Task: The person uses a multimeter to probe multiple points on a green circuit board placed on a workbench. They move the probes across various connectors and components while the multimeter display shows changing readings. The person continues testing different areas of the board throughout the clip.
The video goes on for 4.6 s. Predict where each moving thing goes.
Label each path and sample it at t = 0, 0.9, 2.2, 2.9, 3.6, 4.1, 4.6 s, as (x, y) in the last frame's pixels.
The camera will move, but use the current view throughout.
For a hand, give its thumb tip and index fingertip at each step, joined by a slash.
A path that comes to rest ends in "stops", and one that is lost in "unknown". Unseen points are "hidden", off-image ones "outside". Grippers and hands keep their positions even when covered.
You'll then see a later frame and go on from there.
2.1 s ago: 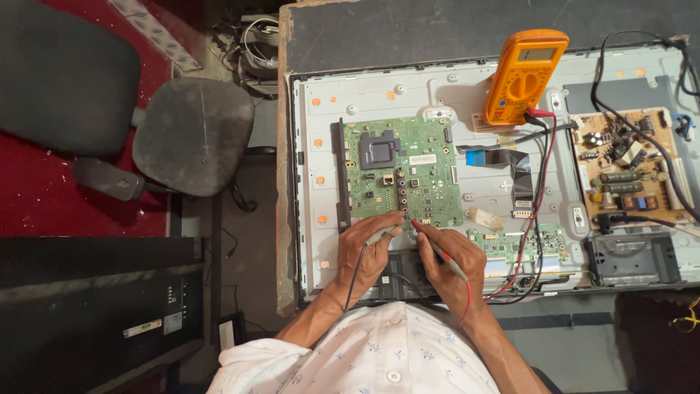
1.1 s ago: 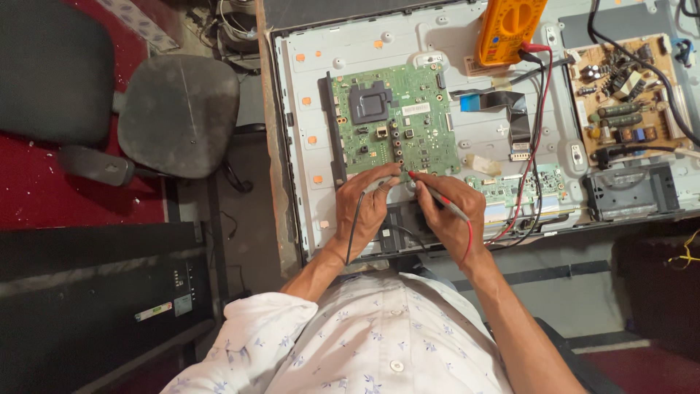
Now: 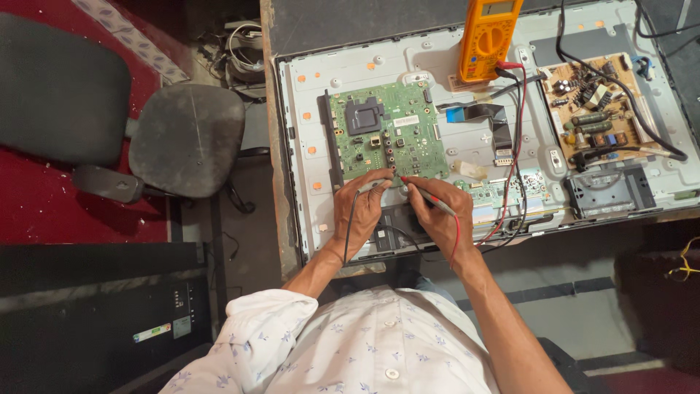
red-tipped multimeter probe with red lead: (428, 196) (430, 200) (433, 200) (472, 193) (451, 163) (446, 158) (449, 154)
grey multimeter probe with black lead: (373, 185) (375, 188) (376, 192) (342, 178) (363, 126) (376, 124) (388, 127)
left hand: (389, 180)/(389, 173) (389, 183)/(390, 177) (391, 187)/(391, 179) (363, 170)/(370, 170) (379, 123)/(381, 124) (391, 120)/(391, 121) (406, 127)/(404, 117)
right hand: (410, 188)/(408, 178) (413, 190)/(410, 179) (414, 191)/(412, 179) (454, 178)/(452, 169) (432, 151)/(432, 142) (430, 145)/(430, 138) (435, 140)/(436, 131)

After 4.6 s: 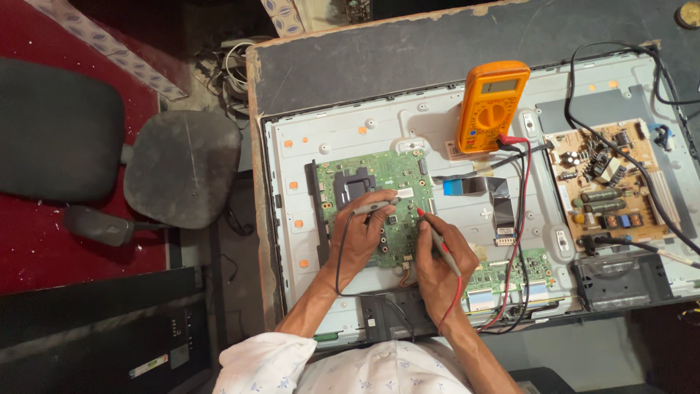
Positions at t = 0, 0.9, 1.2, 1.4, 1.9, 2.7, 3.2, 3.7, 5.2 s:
red-tipped multimeter probe with red lead: (439, 242) (437, 238) (437, 237) (437, 237) (436, 237) (437, 239) (452, 248) (485, 268) (404, 249)
grey multimeter probe with black lead: (374, 206) (381, 210) (381, 211) (382, 210) (382, 211) (382, 213) (370, 210) (309, 253) (329, 293)
left hand: (393, 207)/(392, 195) (399, 212)/(401, 200) (399, 211)/(401, 200) (399, 211)/(401, 200) (399, 211)/(401, 200) (400, 213)/(403, 203) (389, 208)/(392, 197) (327, 249)/(331, 232) (321, 281)/(322, 257)
right hand: (425, 225)/(426, 214) (422, 221)/(423, 208) (423, 221)/(422, 207) (423, 221)/(422, 207) (422, 222)/(422, 208) (424, 224)/(423, 209) (438, 229)/(440, 219) (472, 250)/(472, 238) (383, 264)/(393, 235)

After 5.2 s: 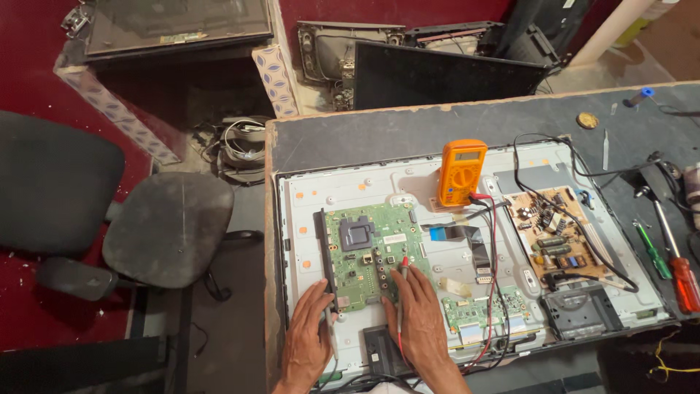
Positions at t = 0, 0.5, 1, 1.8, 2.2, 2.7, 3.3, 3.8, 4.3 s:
red-tipped multimeter probe with red lead: (402, 287) (402, 287) (402, 287) (402, 287) (402, 287) (402, 287) (402, 287) (412, 279) (417, 297)
right hand: (387, 299)/(396, 271) (389, 300)/(397, 274) (390, 299)/(396, 273) (392, 301)/(399, 275) (392, 299)/(398, 273) (392, 299)/(398, 273) (392, 298)/(398, 272) (409, 289)/(411, 257) (502, 250)/(497, 221)

